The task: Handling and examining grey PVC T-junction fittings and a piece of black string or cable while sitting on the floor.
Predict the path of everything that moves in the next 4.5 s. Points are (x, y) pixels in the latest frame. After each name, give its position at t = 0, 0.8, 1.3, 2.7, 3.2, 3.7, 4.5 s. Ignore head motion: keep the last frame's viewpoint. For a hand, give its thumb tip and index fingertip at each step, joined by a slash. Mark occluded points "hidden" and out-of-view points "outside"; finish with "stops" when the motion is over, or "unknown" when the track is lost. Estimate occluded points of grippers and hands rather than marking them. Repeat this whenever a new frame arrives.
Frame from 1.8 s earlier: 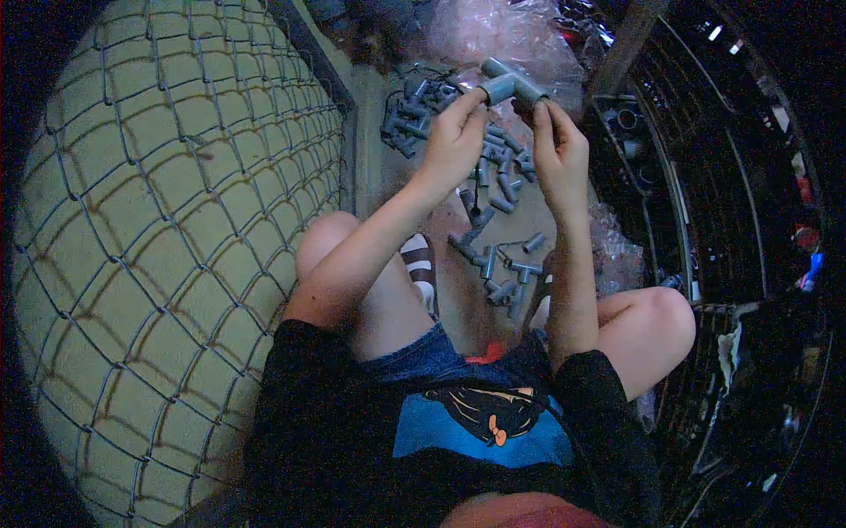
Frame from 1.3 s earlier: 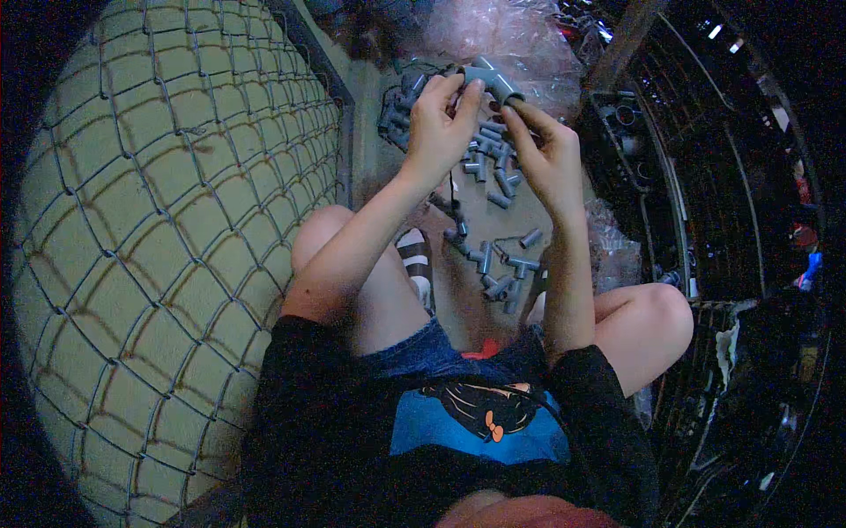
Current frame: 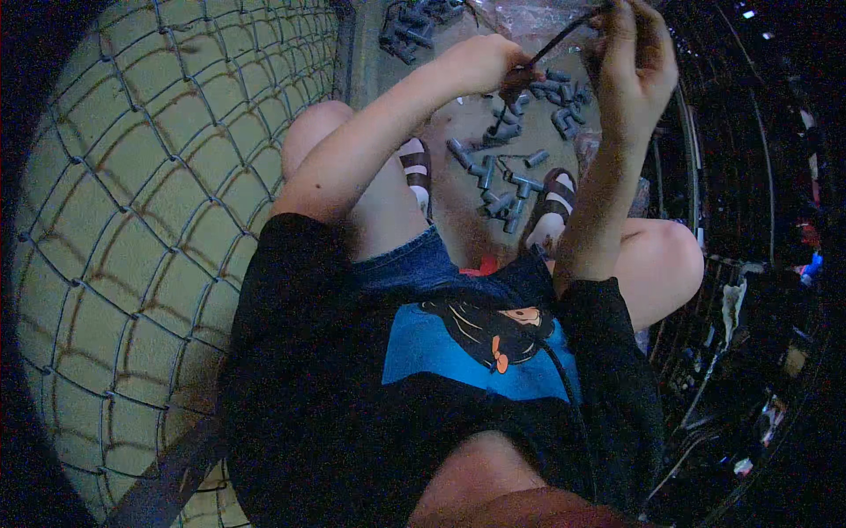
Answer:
black cord strung with grey fittings: (500, 132) (502, 142) (509, 133) (483, 126) (477, 122) (490, 125) (494, 134)
grey PVC T-fitting: (518, 82) (521, 105) hidden hidden hidden hidden hidden
grey PVC T-fitting: hidden hidden (505, 116) (603, 18) (596, 24) (588, 19) (561, 21)
left hand: (530, 78)/(522, 75) (556, 90)/(555, 103) (530, 72)/(516, 79) outside outside (528, 20)/(525, 3) (538, 55)/(533, 43)
right hand: (626, 5)/outside (690, 54)/(683, 48) (504, 116)/(514, 110) (621, 34)/(593, 4) (618, 42)/(602, 30) (614, 36)/(590, 24) (609, 29)/(585, 31)

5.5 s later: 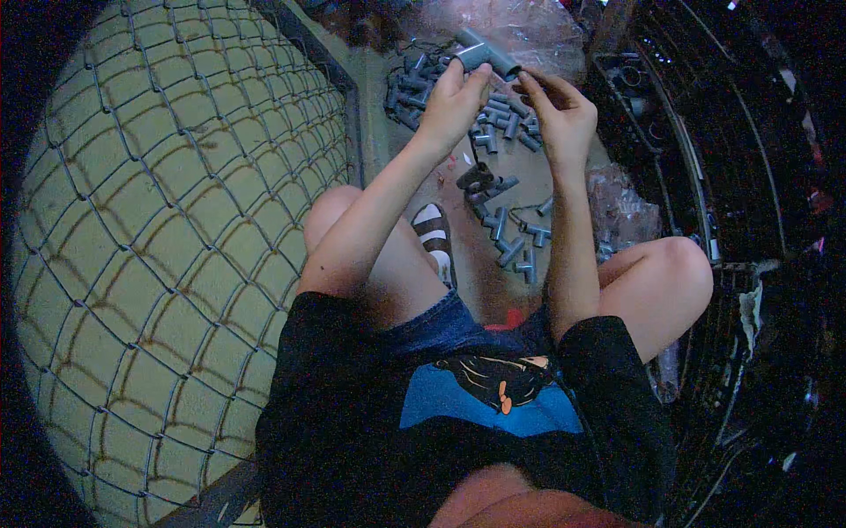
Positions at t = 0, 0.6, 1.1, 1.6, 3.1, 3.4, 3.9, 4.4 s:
black cord strung with grey fittings: (484, 191) (480, 187) (484, 197) (493, 204) (479, 202) (491, 200) (499, 214) (506, 220)
grey PVC T-fitting: (485, 54) (516, 75) (472, 169) (476, 171) (401, 166) (425, 183) (435, 195) (465, 193)
left hand: (487, 67)/(491, 65) (455, 58)/(452, 34) (494, 150)/(496, 125) (470, 93)/(478, 109) (357, 64)/(373, 82) (426, 100)/(427, 107) (414, 87)/(428, 106) (483, 161)/(479, 160)
right hand: (529, 78)/(526, 70) (536, 42)/(536, 28) unknown

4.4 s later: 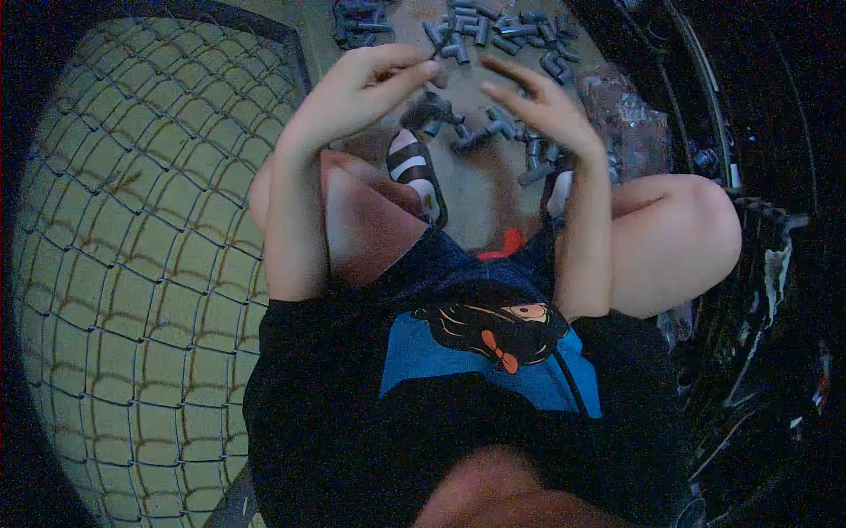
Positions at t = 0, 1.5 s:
black cord strung with grey fittings: (476, 135) (505, 118)
left hand: (433, 71)/(432, 70) (456, 19)/(459, 28)
right hand: (496, 97)/(497, 79) (552, 58)/(556, 56)

